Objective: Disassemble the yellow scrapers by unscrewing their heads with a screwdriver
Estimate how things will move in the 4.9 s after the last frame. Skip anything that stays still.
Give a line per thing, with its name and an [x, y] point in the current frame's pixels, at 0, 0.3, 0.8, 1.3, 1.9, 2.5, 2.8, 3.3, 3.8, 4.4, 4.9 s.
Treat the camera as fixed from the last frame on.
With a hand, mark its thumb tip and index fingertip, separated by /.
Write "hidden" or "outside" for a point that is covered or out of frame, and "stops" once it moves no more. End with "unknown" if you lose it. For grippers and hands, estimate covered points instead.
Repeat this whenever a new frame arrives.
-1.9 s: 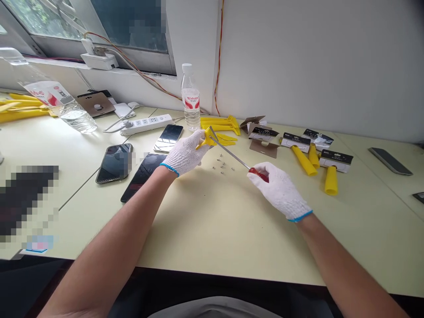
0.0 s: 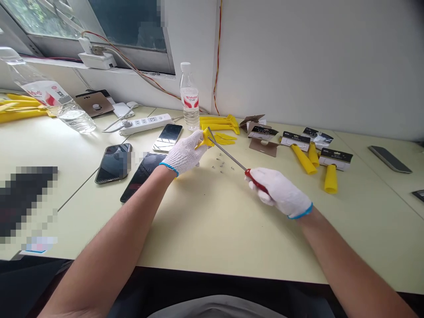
right hand: [249, 172]/[250, 180] [251, 170]/[248, 178] [248, 174]/[253, 169] [250, 173]/[255, 170] [251, 174]/[254, 171] [251, 174]/[248, 171] [248, 173]/[247, 179] [249, 175]/[252, 174] [250, 172]/[253, 176] [257, 169]/[248, 176] [249, 172]/[248, 185]

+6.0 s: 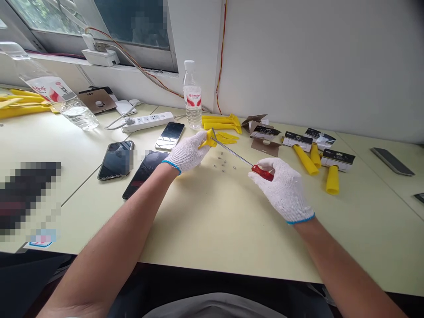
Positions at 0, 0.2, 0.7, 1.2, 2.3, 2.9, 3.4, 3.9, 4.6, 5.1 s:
right hand: [251, 174]/[257, 171] [255, 170]/[252, 183] [251, 174]/[257, 170] [256, 170]/[251, 179] [250, 172]/[248, 178] [251, 175]/[253, 168] [255, 172]/[256, 168] [261, 164]/[252, 174] [254, 173]/[254, 160] [258, 171]/[255, 183]

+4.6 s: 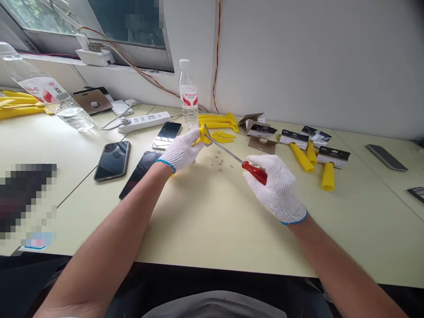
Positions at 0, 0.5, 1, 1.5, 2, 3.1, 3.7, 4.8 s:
red-handled screwdriver: [245, 164] [250, 168] [246, 172] [245, 168] [247, 170] [248, 167] [250, 166] [274, 176]
yellow scraper: [201, 139] [204, 143] [204, 142] [202, 139] [203, 140] [204, 141] [204, 141] [204, 155]
left hand: [205, 145]/[203, 144] [207, 147]/[204, 147] [206, 146]/[202, 146] [204, 145]/[205, 142] [206, 145]/[205, 144] [205, 146]/[205, 144] [207, 146]/[206, 145] [216, 155]/[217, 149]
right hand: [251, 171]/[250, 159] [255, 169]/[251, 182] [244, 172]/[245, 183] [250, 173]/[244, 178] [250, 171]/[248, 180] [247, 171]/[251, 169] [248, 170]/[252, 170] [221, 147]/[221, 144]

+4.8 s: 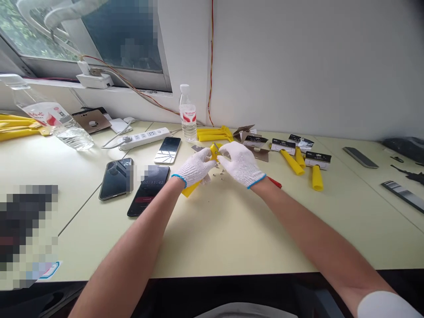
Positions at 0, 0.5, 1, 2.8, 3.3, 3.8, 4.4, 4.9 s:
red-handled screwdriver: [270, 180] hidden hidden [247, 186] [256, 184] [261, 178] [252, 169] [248, 175]
yellow scraper: [205, 166] [204, 167] [202, 171] hidden hidden [206, 160] [197, 154] [196, 154]
left hand: [218, 166]/[218, 160] [221, 164]/[218, 162] [215, 162]/[211, 166] unknown
right hand: [221, 158]/[220, 155] [222, 157]/[223, 158] [223, 171]/[223, 172] [248, 188]/[251, 194] [257, 184]/[261, 192] [261, 178]/[267, 189] [249, 173]/[256, 182] [250, 174]/[248, 186]

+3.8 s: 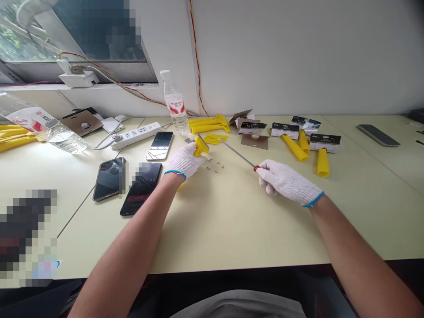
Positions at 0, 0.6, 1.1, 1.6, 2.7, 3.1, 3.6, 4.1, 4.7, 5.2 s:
red-handled screwdriver: [256, 168] [245, 159] [241, 166] [241, 167] [246, 167] [243, 165] [242, 167] [242, 167] [243, 170] [242, 171]
yellow scraper: [197, 153] [184, 147] [184, 147] [186, 145] [189, 144] stops
left hand: [206, 154]/[201, 154] [197, 144]/[191, 150] [198, 142]/[190, 151] [199, 143]/[190, 152] [199, 144]/[188, 155] [197, 142]/[187, 154] [197, 142]/[187, 155] [197, 143]/[185, 156] [198, 143]/[188, 155] [199, 145]/[191, 155]
right hand: [256, 169]/[264, 180] [243, 164]/[251, 173] [243, 164]/[243, 178] [244, 165]/[244, 178] [241, 169]/[249, 176] [253, 163]/[240, 177] [242, 168]/[242, 173] [241, 172]/[244, 173] [242, 167]/[243, 180] [241, 169]/[250, 182]

